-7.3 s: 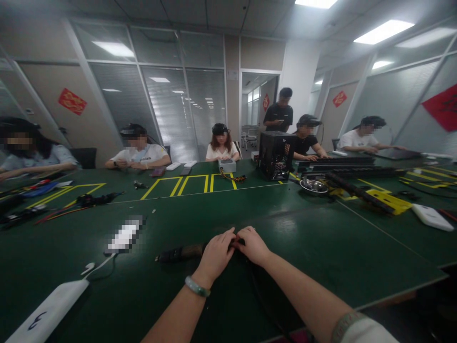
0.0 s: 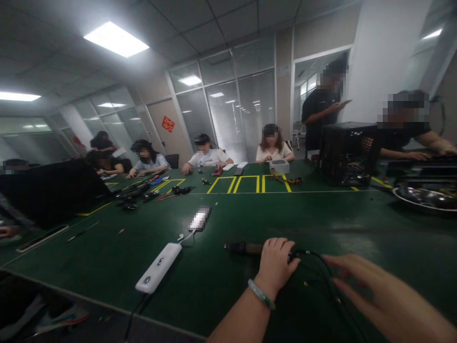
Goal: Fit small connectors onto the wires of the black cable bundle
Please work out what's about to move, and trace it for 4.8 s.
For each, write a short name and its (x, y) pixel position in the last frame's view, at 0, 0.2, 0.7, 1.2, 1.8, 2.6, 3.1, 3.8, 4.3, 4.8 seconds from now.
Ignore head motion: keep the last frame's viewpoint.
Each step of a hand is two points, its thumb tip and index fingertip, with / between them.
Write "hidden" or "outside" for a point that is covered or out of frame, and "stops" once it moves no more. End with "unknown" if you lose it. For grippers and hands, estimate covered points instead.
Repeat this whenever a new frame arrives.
left hand: (300, 261)/(297, 247) (299, 260)/(303, 251) (295, 258)/(303, 249) (296, 258)/(301, 254) (297, 255)/(300, 252) (299, 257)/(300, 254) stops

